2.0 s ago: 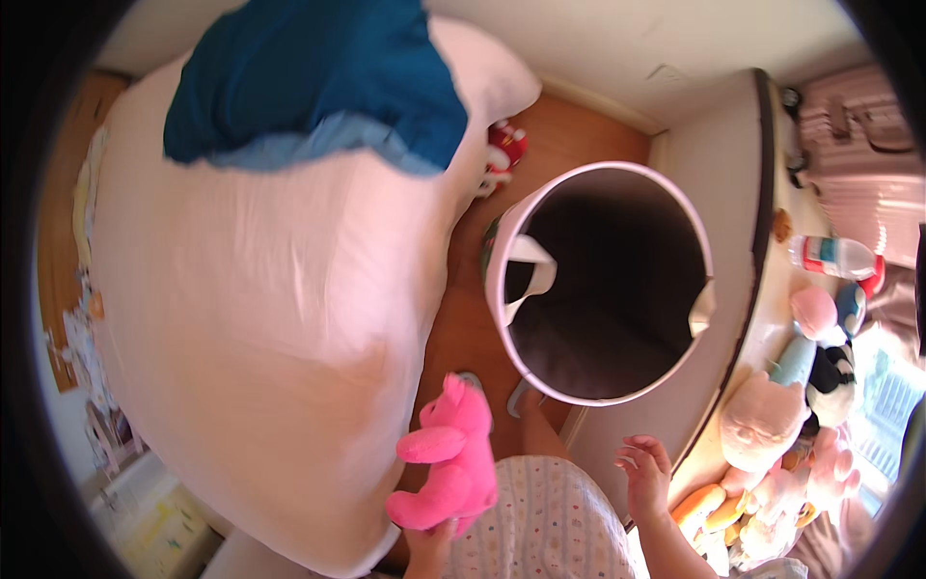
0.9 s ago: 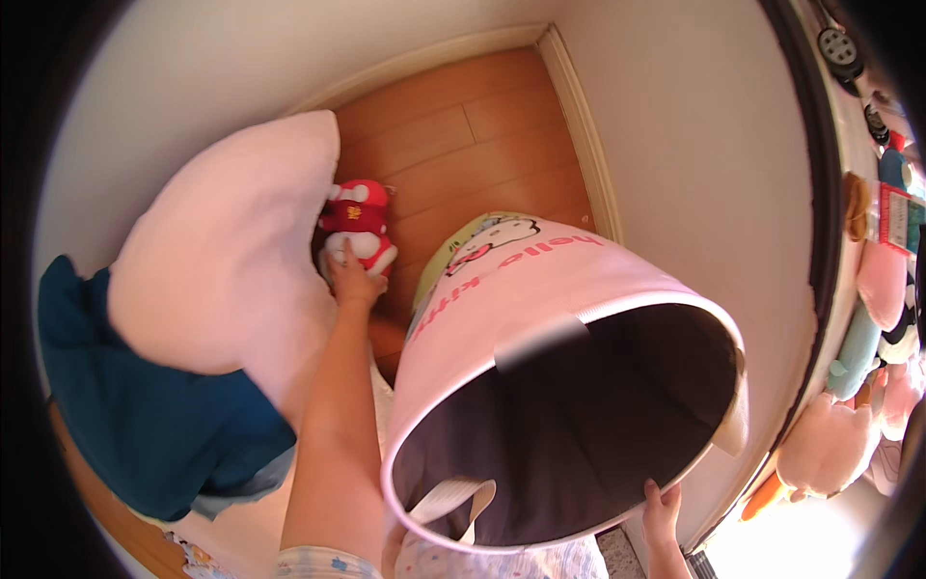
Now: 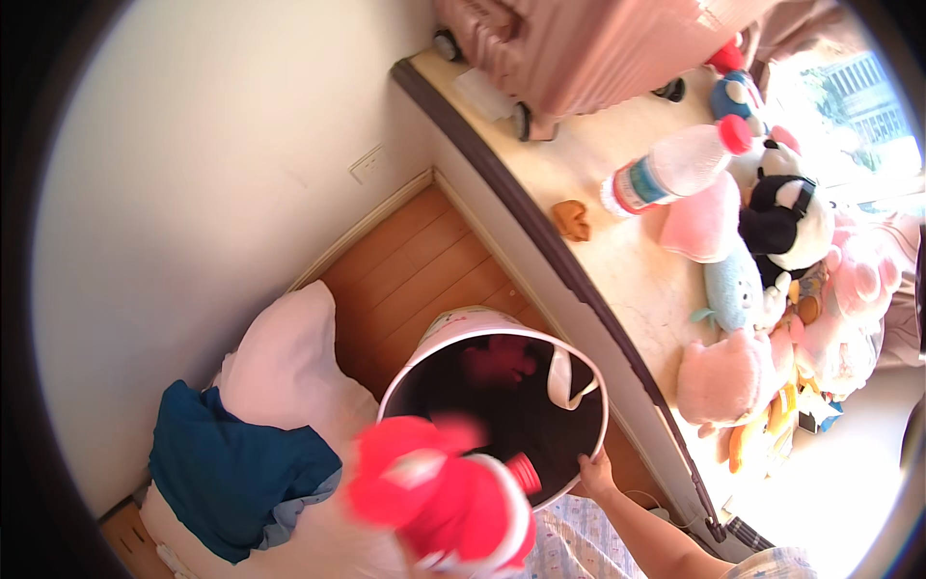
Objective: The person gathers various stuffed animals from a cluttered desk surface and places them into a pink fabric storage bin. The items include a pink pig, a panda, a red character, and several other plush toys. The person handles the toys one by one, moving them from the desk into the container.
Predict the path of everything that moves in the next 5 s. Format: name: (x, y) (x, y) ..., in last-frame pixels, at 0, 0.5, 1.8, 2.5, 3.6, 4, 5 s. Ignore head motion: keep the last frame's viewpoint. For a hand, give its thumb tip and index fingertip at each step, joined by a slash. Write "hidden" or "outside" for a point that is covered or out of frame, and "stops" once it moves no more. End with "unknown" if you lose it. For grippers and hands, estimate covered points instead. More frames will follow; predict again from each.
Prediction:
pink fabric storage bin: (495, 405) (484, 415) (478, 376) (481, 382) (476, 382) (484, 383) (476, 383)
red and white plush with gold emblem: (441, 492) (466, 368) stops
pale pink pig plush: (726, 378) (726, 378) (515, 388) (510, 317) stops
light blue oval plush: (732, 287) (732, 287) (732, 287) (750, 305) (555, 364) stops
small pink toy gadgets: hidden hidden (764, 357) hidden (627, 422) hidden hidden
small white gadget: hidden hidden hidden hidden (772, 277) (747, 271) hidden
pink pillow-shaped plush: (702, 217) (702, 217) (702, 217) (702, 217) (702, 217) (702, 217) (543, 381)
left hand: (444, 494)/(390, 463) (423, 482)/(381, 480) (485, 465)/(475, 454) (456, 472)/(448, 450) (460, 470)/(445, 455) stops
right hand: (581, 458)/(585, 438) (575, 446)/(578, 428) (583, 455)/(607, 411) (761, 353)/(799, 323) (637, 441)/(649, 407) (731, 280)/(735, 259) (629, 440)/(655, 368)

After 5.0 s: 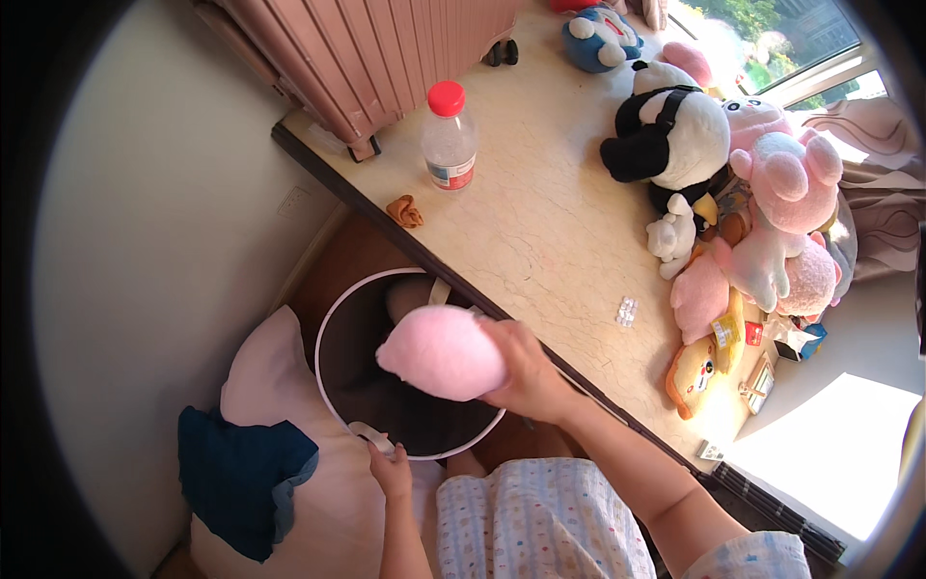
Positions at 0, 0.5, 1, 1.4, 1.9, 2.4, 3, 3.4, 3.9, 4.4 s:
pink pillow-shaped plush: (441, 352) (448, 374) hidden hidden hidden hidden hidden hidden hidden hidden
toast-shaped plush: (693, 375) (684, 373) (499, 417) (430, 344) hidden hidden hidden hidden hidden hidden
yellow plush with tag: (729, 331) (729, 331) (729, 331) (725, 336) (460, 376) (420, 339) stops
small salmon pink plush: (700, 292) (700, 292) (700, 292) (700, 292) (700, 292) (691, 285) (407, 382) stops
white Cinnamoroll plush: (671, 236) (671, 236) (671, 236) (671, 236) (671, 236) (671, 236) (665, 229) (650, 279) (450, 351) (382, 338)
right hand: (486, 393)/(480, 322) (687, 374)/(714, 375) (597, 436)/(623, 402) (722, 365)/(746, 348) (573, 423)/(601, 392) (686, 312)/(723, 298) (649, 253)/(684, 225) (700, 295)/(661, 261) (556, 364)/(540, 334) (664, 154)/(681, 152)

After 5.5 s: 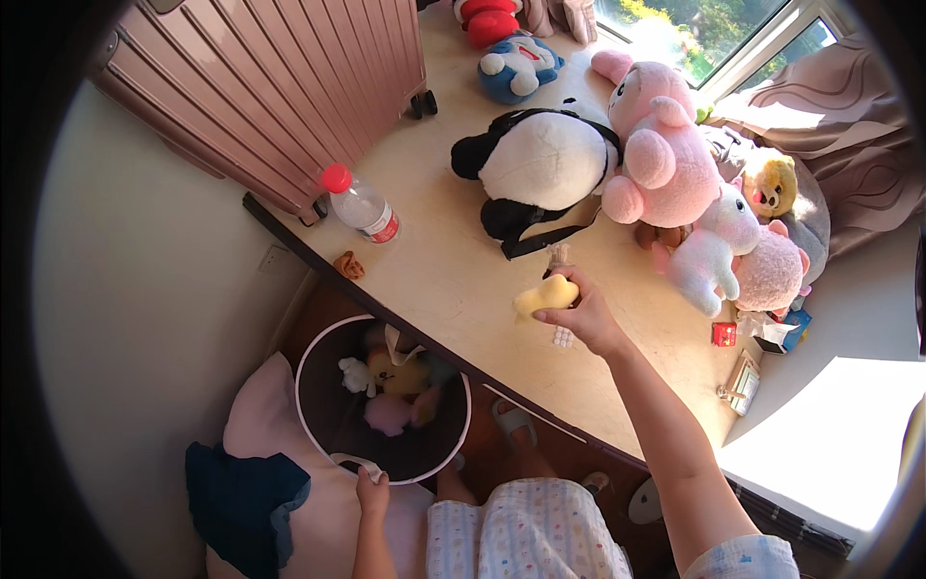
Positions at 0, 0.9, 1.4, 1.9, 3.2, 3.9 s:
pastel unicorn plush: (709, 252) (697, 267) (659, 361) (395, 382) hidden hidden
round fuzzy pink plush: (770, 269) (770, 269) (770, 269) (770, 269) (420, 399) (418, 387)
left hand: (384, 474)/(371, 468) (374, 472)/(359, 459) (375, 475)/(359, 470) (376, 472)/(365, 469) (372, 470)/(362, 462) (362, 468)/(341, 458)
right hand: (538, 317)/(545, 281) (685, 303)/(711, 292) (637, 401)/(640, 368) (408, 406)/(432, 398) (431, 445)/(429, 436) (699, 222)/(717, 201)

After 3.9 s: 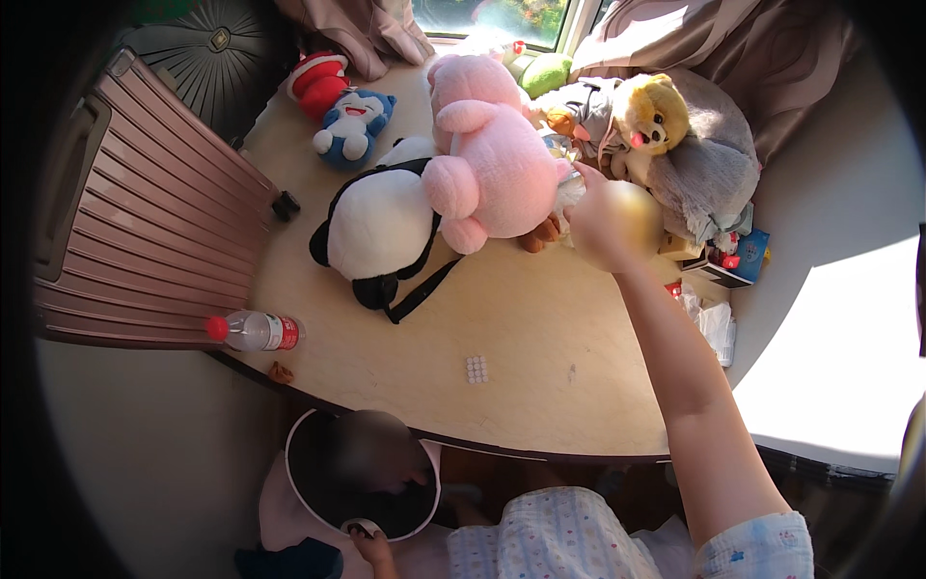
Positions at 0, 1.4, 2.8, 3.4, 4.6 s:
pink fabric storage bin: (363, 475) (375, 460) (356, 461) (391, 464) (386, 471)
panda plush backpack: (379, 229) (379, 229) (368, 378) (388, 471) (407, 452)
large pink Shin-chan plush: (489, 156) (489, 156) (489, 156) (489, 156) (318, 467)
left hand: (375, 532)/(355, 528) (395, 537)/(396, 537) (393, 497)/(382, 490) (406, 533)/(385, 526) (366, 456)/(357, 439)
right hand: (572, 202)/(586, 168) (417, 464)/(413, 444) (365, 400)/(353, 298) (399, 485)/(401, 459) (404, 451)/(408, 426)

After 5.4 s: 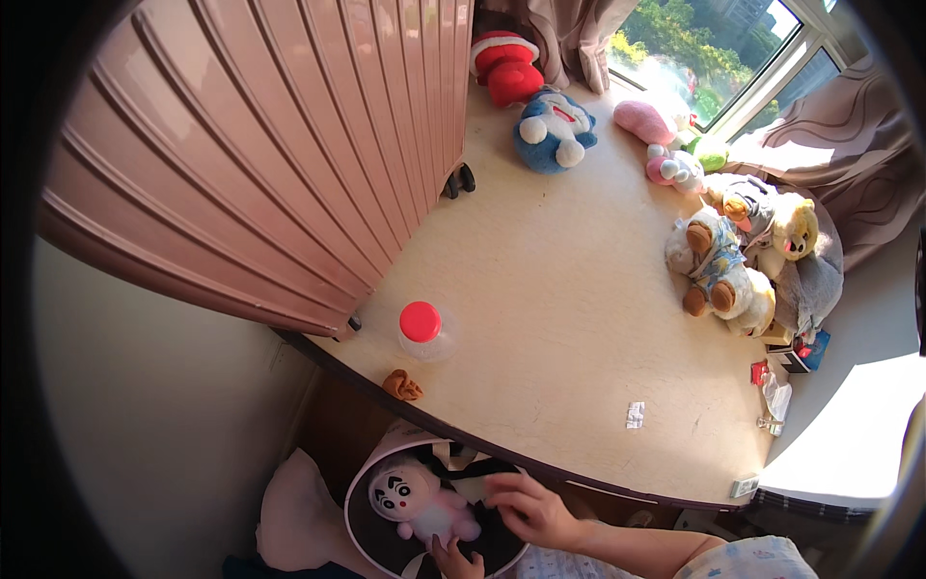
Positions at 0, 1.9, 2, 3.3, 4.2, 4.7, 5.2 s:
red plush with white trim: (506, 67) (529, 55) (525, 60) (736, 234) outside (431, 493) (406, 458)
pink Hello Kitty plush: (647, 123) (647, 123) (647, 123) (768, 286) outside outside outside
small pink and white duck plush: (674, 168) (658, 180) (658, 182) hidden hidden hidden hidden
left hand: (470, 553)/(454, 536) (529, 110)/(537, 77) (521, 106)/(531, 69) (695, 317)/(684, 310) outside (432, 513)/(445, 507) (392, 463)/(408, 454)
right hand: (506, 507)/(493, 502) (668, 158)/(673, 154) (668, 152)/(674, 151) (800, 309)/(783, 309) outside outside outside

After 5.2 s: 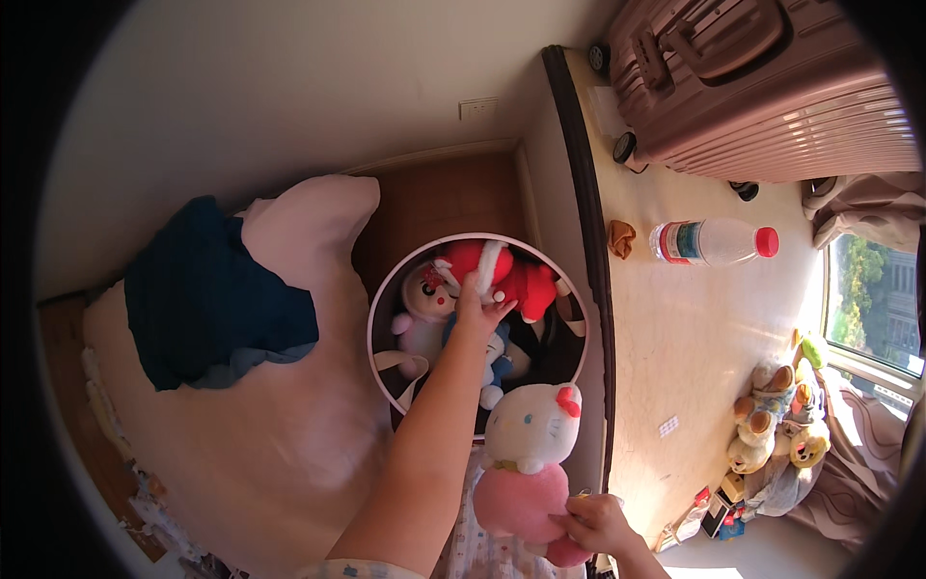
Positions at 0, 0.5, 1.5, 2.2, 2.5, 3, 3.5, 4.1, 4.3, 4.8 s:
pink fabric storage bin: (477, 336) (475, 345) (489, 348) (480, 347) (501, 343) stops
red plush with white trim: (498, 278) (507, 297) stops
pink Hello Kitty plush: (531, 472) (423, 359) (433, 350) (433, 350) (433, 350) (433, 350) (433, 350) (433, 350) (433, 350) hidden
small pink and white duck plush: hidden (525, 400) (535, 373) (535, 368) (535, 368) (535, 368) hidden hidden hidden hidden
small brown toy shoe: (621, 239) (621, 239) (621, 239) (604, 292) (560, 441) (641, 503) (681, 527) (750, 378) (747, 380) (714, 406)
plush dog in blue patterned shirt: (761, 414) (761, 414) (761, 414) (761, 414) (761, 414) (761, 414) (761, 414) (764, 413) (758, 412) (736, 420)
left hand: (480, 270)/(488, 276) (398, 378)/(400, 366) (384, 426)/(382, 426) (383, 422)/(389, 415) (538, 458)/(546, 408) (642, 504)/(645, 488) (682, 523)/(676, 521) (755, 366)/(758, 362) (756, 365)/(757, 360) (721, 392)/(713, 392)
right hand: (556, 517)/(575, 521) (468, 386)/(470, 380) (510, 387)/(512, 382) (608, 308)/(610, 296) (558, 455)/(573, 439) (635, 512)/(653, 495) (694, 516)/(690, 514) (752, 379)/(746, 380) (750, 379)/(745, 380) (719, 413)/(717, 410)

